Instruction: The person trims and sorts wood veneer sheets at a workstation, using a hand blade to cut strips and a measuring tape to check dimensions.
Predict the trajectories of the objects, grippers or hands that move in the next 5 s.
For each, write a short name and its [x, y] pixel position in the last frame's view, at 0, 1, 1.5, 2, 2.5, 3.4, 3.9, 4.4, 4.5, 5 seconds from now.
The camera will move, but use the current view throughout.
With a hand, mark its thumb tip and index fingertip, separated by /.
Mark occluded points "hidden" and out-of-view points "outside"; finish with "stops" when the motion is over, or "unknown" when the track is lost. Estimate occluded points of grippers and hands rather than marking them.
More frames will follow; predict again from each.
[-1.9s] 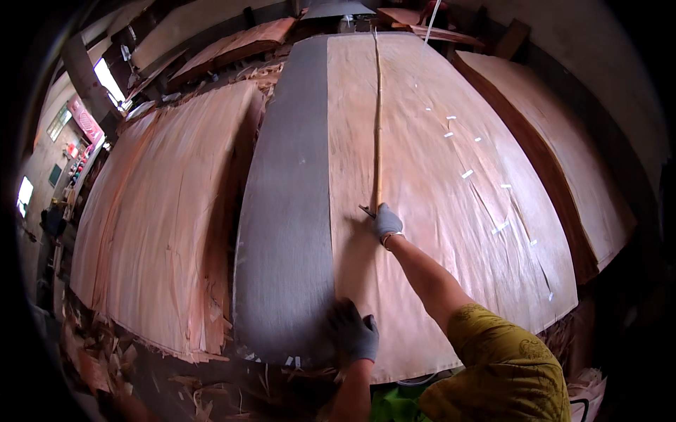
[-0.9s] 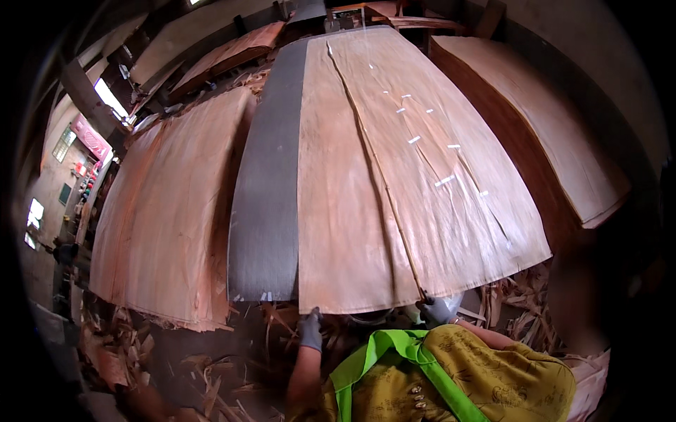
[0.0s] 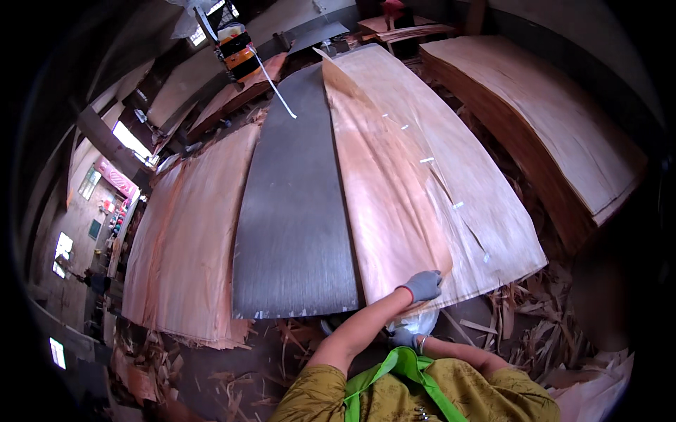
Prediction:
long bamboo stick: hidden [427, 298] [582, 273] [641, 229] [631, 213] hidden hidden hidden hidden hidden
small hand blade: hidden [432, 243] [580, 188] [632, 174] [623, 171] [615, 167] [614, 174] [613, 185] [613, 187] [608, 187]
taped veneer sheet: [417, 174] [454, 187] [518, 172] [557, 152] [556, 155] [567, 149] [569, 151] [568, 155] [566, 155] [554, 170]
left hand: [436, 290]/[437, 283] [427, 327]/[435, 325] [476, 313]/[477, 316] [515, 278]/[517, 281] [489, 257]/[488, 251] [524, 219]/[518, 216] [546, 235]/[538, 233] [554, 243]/[545, 245] [554, 246]/[545, 248] [547, 256]/[549, 254]
right hand: [378, 341]/[381, 341] [428, 255]/[435, 256] [577, 204]/[571, 208] [626, 176]/[623, 182] [619, 176]/[617, 181] [612, 171]/[611, 172] [614, 177]/[615, 178] [614, 186]/[615, 188] [613, 187]/[615, 189] [608, 188]/[608, 189]

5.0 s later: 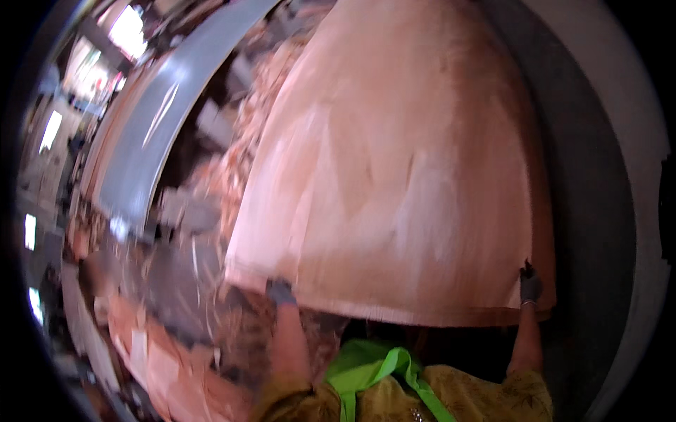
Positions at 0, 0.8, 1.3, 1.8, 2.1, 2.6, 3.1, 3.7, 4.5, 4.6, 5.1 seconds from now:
long bamboo stick: hidden hidden [509, 323] [492, 333] [481, 339] [511, 335] [568, 201] [476, 186] [478, 129] [477, 124] [494, 117]
small hand blade: [527, 268] [522, 279] [518, 294] [504, 320] hidden hidden hidden [452, 296] [456, 286] [468, 286] [460, 271]
taped veneer sheet: [391, 158] [405, 207] [457, 224] [447, 188] [490, 161] [513, 173] [484, 169] [419, 130] stops
leaf-shaped veneer scrap: [343, 169] [343, 169] [343, 169] [343, 169] [343, 169] [343, 169] [343, 169] [366, 144] [212, 296] [225, 337] hidden
left hand: [271, 277]/[275, 276] [261, 272]/[264, 274] [257, 261]/[259, 265] [340, 285]/[326, 266] [383, 300]/[384, 280] [378, 296]/[378, 278] [385, 296]/[385, 279] [372, 183]/[362, 178] [247, 289]/[241, 285] [249, 308]/[243, 305] [229, 329]/[218, 324]
right hand: [523, 269]/[527, 271] [512, 283]/[519, 278] [512, 299]/[519, 298] [504, 323]/[513, 319] [471, 362]/[476, 361] [509, 353]/[512, 353] [544, 345]/[548, 344] [444, 297]/[453, 294] [449, 289]/[453, 289] [460, 289]/[461, 290] [457, 269]/[447, 280]

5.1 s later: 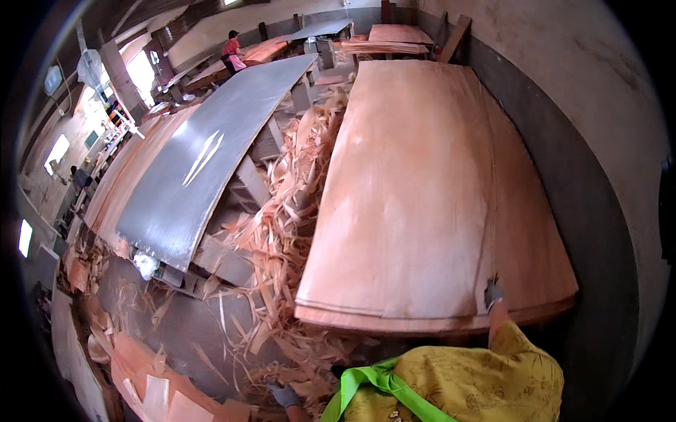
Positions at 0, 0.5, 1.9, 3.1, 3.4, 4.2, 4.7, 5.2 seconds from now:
long bamboo stick: [493, 164] [426, 130] [128, 187] [93, 208] [97, 206] [102, 207] [113, 205] [114, 201]
small hand blade: [493, 279] [434, 253] [140, 233] [94, 239] [95, 242] [103, 246] [116, 233] [109, 221]
cracked veneer sheet: hidden hidden [138, 193] [138, 193] [138, 193] [138, 193] [136, 225] [132, 224]
left hand: [282, 385]/[265, 382] [232, 388]/[226, 385] [128, 332]/[130, 332] [82, 280]/[83, 279] [82, 256]/[84, 254] [86, 242]/[88, 241] stops
right hand: [491, 278]/[486, 290] [429, 252]/[426, 263] [137, 236]/[138, 240] [93, 240]/[93, 243] [93, 244]/[93, 246] [101, 246]/[103, 249] [115, 235]/[117, 232] [107, 222]/[109, 223]

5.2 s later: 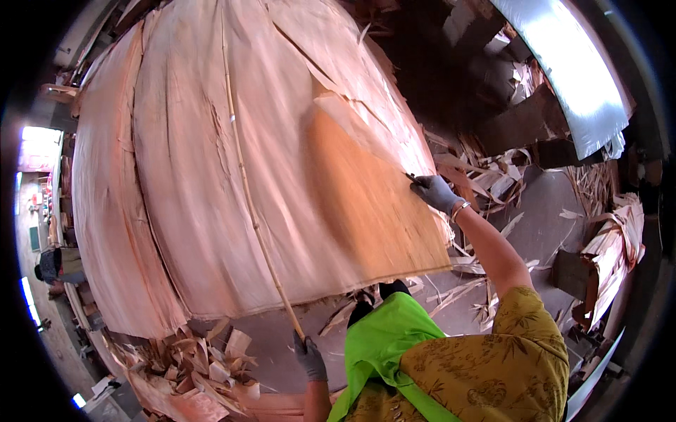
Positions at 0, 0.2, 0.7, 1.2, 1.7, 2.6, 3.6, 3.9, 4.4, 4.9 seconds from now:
long bamboo stick: [240, 153] [237, 145] [240, 84] [252, 103] [252, 106] [253, 107] [243, 135] [234, 135] [251, 161] hidden
small hand blade: [411, 177] [372, 176] [258, 236] [368, 105] [361, 81] hidden [331, 197] [315, 199] [219, 199] [209, 236]
cracked veneer sheet: [333, 164] [320, 162] [302, 132] [323, 151] [319, 153] [324, 154] [309, 158] [304, 149] [283, 142] [264, 165]
long torn veneer strip: hidden hidden hidden [319, 62] [313, 43] [406, 96] hidden hidden hidden hidden
left hand: [309, 340]/[296, 330] [308, 343]/[297, 334] [301, 294]/[293, 283] [306, 296]/[302, 292] [305, 294]/[303, 289] [306, 294]/[303, 290] [282, 301]/[271, 292] [282, 315]/[270, 305] [290, 309]/[282, 300] [304, 321]/[304, 319]
right hand: [412, 186]/[413, 184] [371, 191]/[366, 184] [261, 244]/[267, 239] [362, 114]/[378, 104] [364, 84]/[368, 82] [492, 195]/[489, 196] [329, 201]/[339, 200] [309, 202]/[318, 188] [214, 217]/[212, 182] [210, 246]/[211, 233]

